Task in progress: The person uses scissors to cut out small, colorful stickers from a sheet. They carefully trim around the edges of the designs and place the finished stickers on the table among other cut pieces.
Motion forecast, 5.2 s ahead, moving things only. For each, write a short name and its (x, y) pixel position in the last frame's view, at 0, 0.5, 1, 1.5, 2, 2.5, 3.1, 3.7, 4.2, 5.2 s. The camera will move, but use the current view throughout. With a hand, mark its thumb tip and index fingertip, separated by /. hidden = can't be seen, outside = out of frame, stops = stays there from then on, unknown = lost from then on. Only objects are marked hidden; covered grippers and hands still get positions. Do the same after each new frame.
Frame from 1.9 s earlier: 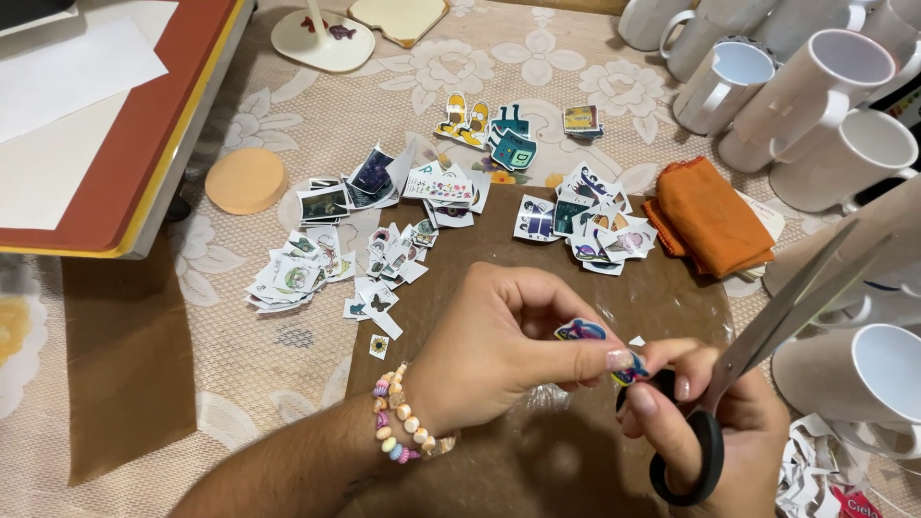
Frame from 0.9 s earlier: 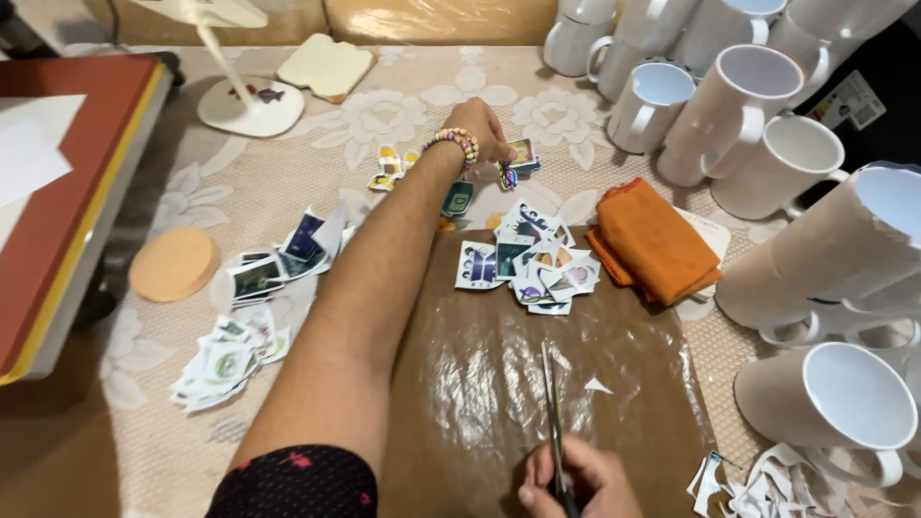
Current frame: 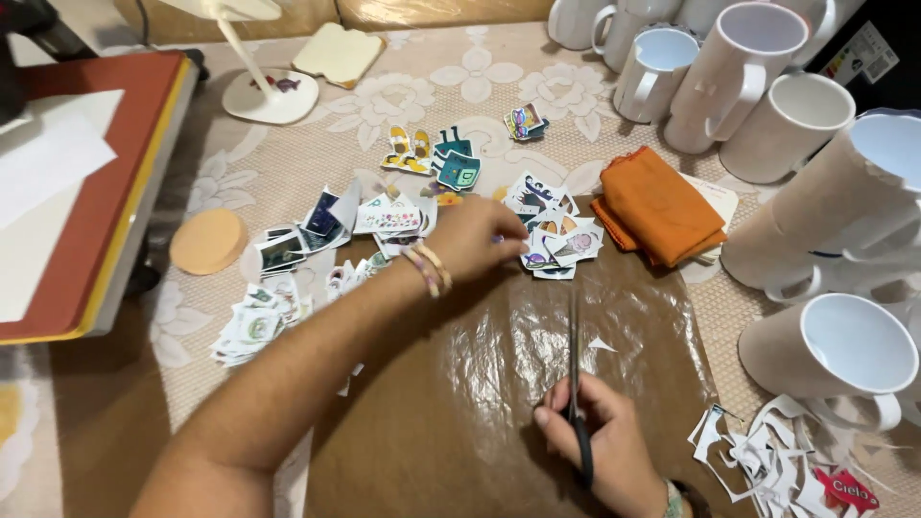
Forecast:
black-handled scissors: (574, 391) (585, 392) (585, 396) (586, 394) (624, 383) (614, 389) (615, 389) (601, 386) (610, 381) (606, 375)
purple sunglasses sticker on white paper: (540, 258) (540, 258) (536, 260) (536, 251) (554, 382) (544, 391) (540, 384) (531, 388) (534, 378) (536, 376)
left hand: (530, 247)/(529, 243) (535, 273)/(523, 254) (537, 277)/(522, 260) (528, 261)/(528, 261) (553, 385)/(545, 391) (550, 393)/(547, 406) (551, 394)/(545, 390) (552, 395)/(543, 366) (515, 340)/(543, 376) (533, 361)/(543, 345)
right hand: (536, 413)/(557, 414) (543, 409)/(562, 417) (544, 413)/(562, 417) (540, 410)/(560, 409) (574, 393)/(600, 397) (565, 400)/(591, 406) (566, 399)/(590, 402) (556, 400)/(581, 401) (563, 393)/(586, 398) (564, 389)/(585, 391)

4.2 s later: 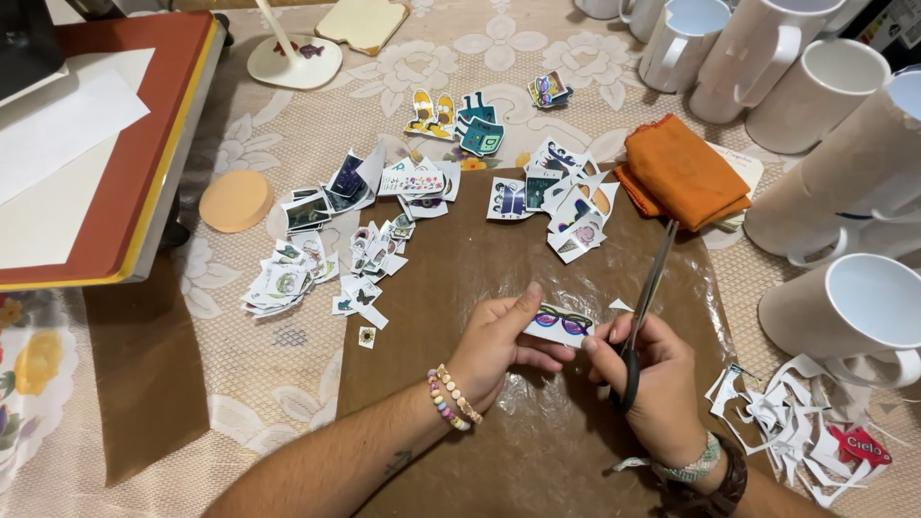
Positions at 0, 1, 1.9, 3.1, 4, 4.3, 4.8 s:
black-handled scissors: (635, 328) (631, 324) (635, 326) (645, 370) (603, 352) (607, 350) (607, 346)
purple sunglasses sticker on white paper: (560, 324) (560, 324) (552, 310) (576, 292) (568, 286) stops
left hand: (541, 287)/(567, 325) (557, 311)/(567, 296) (565, 329)/(563, 322) (581, 307)/(570, 312) (580, 296)/(576, 314) stops
right hand: (587, 341)/(610, 345) (587, 338)/(608, 339) (585, 339)/(606, 342) (588, 400)/(615, 395) (548, 376)/(580, 378) (548, 373)/(584, 375) (553, 367)/(585, 369)

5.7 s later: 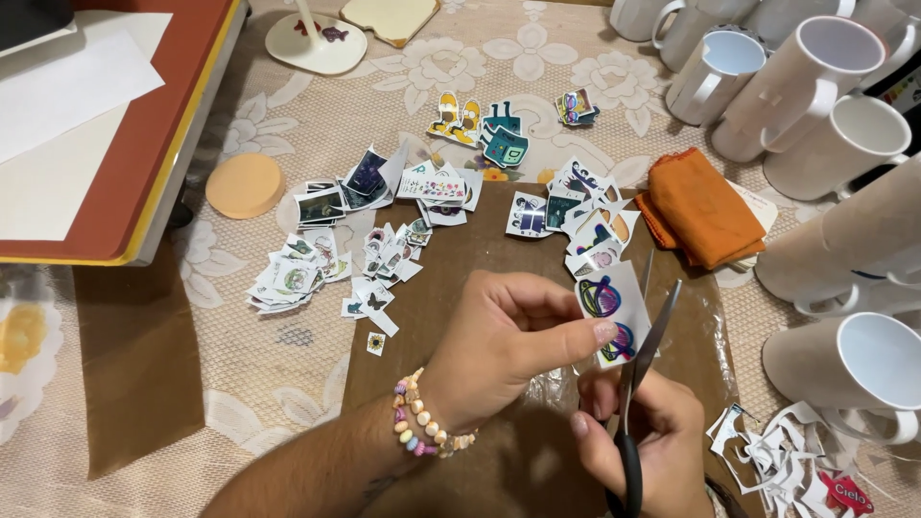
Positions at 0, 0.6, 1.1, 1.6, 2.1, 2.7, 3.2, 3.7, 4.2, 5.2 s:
purple sunglasses sticker on white paper: (612, 317) (616, 314) (619, 325) (620, 325) (616, 321) (615, 316) (618, 312) (628, 312) (633, 325) (616, 333)
left hand: (615, 336)/(611, 351) (607, 324)/(599, 318) (611, 336)/(600, 332) (610, 334)/(601, 334) (619, 338)/(597, 358) (617, 333)/(593, 350) (611, 324)/(603, 320) (624, 332)/(623, 360) (627, 344)/(616, 366) (606, 351)/(607, 352)

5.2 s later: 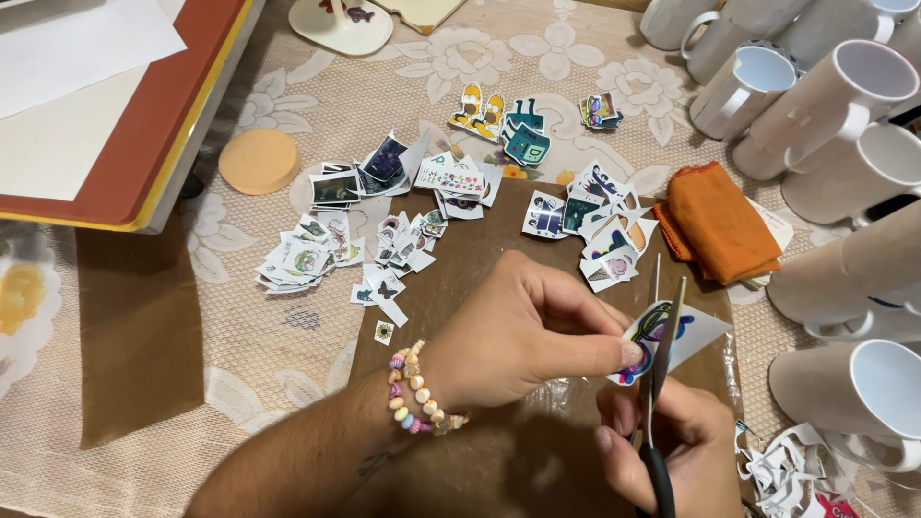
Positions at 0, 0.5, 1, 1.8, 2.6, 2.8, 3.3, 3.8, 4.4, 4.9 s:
purple sunglasses sticker on white paper: (651, 342) (641, 347) (636, 348) (646, 355) (650, 357) (654, 357) (664, 367) (671, 361) (650, 367) (657, 365)
left hand: (639, 359)/(639, 361) (618, 362)/(612, 355) (616, 340)/(617, 335) (623, 356)/(627, 352) (634, 357)/(631, 352) (637, 360)/(636, 357) (655, 377)/(651, 391) (665, 382)/(655, 386) (652, 359)/(641, 371) (651, 359)/(645, 366)
right hand: (596, 429)/(632, 442) (601, 445)/(642, 455) (606, 441)/(641, 453) (604, 443)/(640, 452) (610, 430)/(635, 440) (612, 430)/(637, 440) (608, 429)/(633, 442) (612, 425)/(639, 438) (608, 443)/(633, 447) (607, 431)/(626, 443)

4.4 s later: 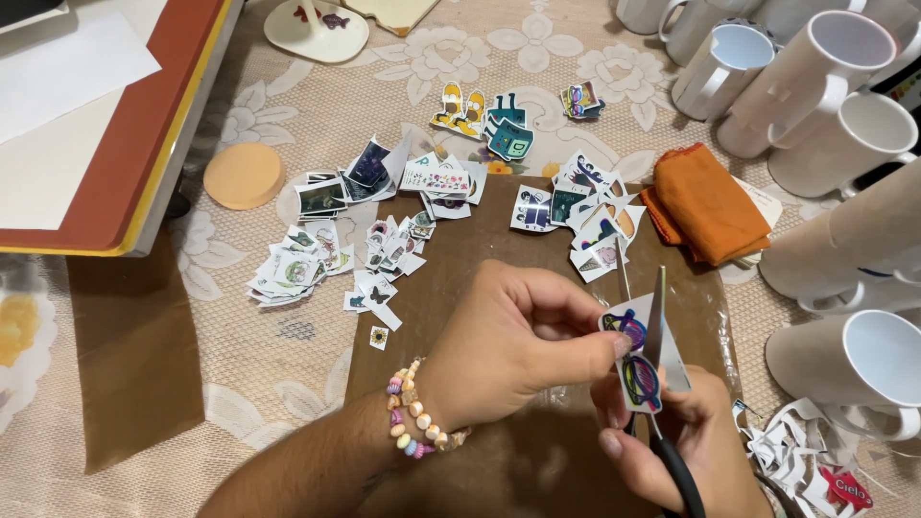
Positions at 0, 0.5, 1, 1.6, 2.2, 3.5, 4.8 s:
black-handled scissors: (649, 394) (652, 388) (655, 384) (656, 380) (657, 377) (656, 373) (644, 382)
purple sunglasses sticker on white paper: (633, 355) (640, 353) (646, 347) (648, 347) (638, 341) (630, 346) (606, 362)
left hand: (634, 347)/(624, 360) (634, 348)/(630, 355) (639, 344)/(630, 357) (634, 340)/(625, 341) (625, 326)/(623, 314) (628, 328)/(630, 313) (620, 338)/(614, 332)
right hand: (600, 434)/(625, 435) (599, 421)/(620, 432) (604, 412)/(626, 422) (604, 414)/(625, 418) (603, 411)/(622, 418) (605, 410)/(627, 420) (598, 418)/(626, 426)

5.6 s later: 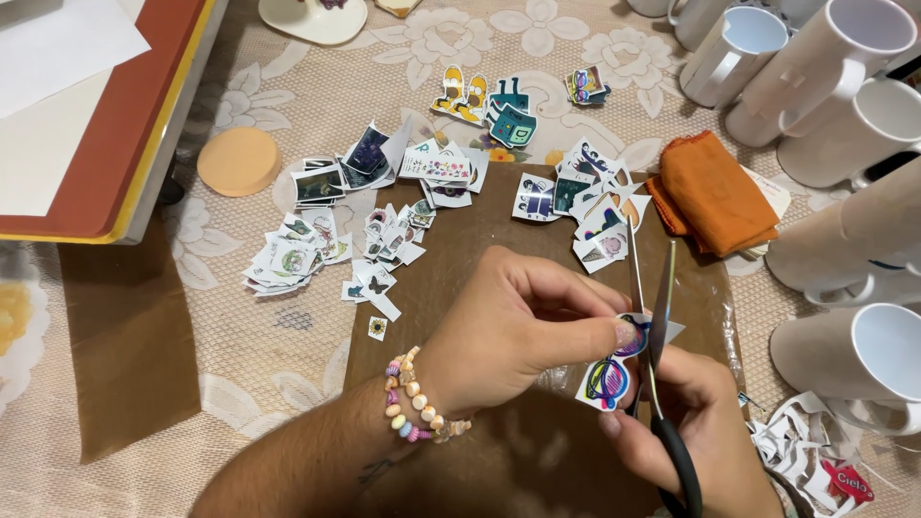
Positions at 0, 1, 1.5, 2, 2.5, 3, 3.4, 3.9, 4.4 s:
black-handled scissors: (651, 374) (658, 372) (664, 371) (665, 367) (662, 369) (665, 366) (662, 370) (662, 380) (660, 405)
purple sunglasses sticker on white paper: (616, 358) (626, 362) (646, 370) (644, 368) (618, 351) (617, 309) (619, 319) (615, 331) (596, 346)
left hand: (632, 336)/(624, 331) (638, 338)/(630, 333) (641, 353)/(641, 340) (639, 349)/(636, 339) (633, 326)/(624, 327) (643, 335)/(636, 308) (630, 321)/(619, 325) (628, 337)/(616, 336) (612, 358)/(606, 345)
right hand: (603, 412)/(604, 390) (612, 410)/(620, 406) (615, 410)/(623, 411) (612, 407)/(626, 412) (609, 407)/(640, 419) (608, 402)/(645, 416) (609, 407)/(637, 413) (610, 420)/(640, 422) (623, 442)/(656, 453)

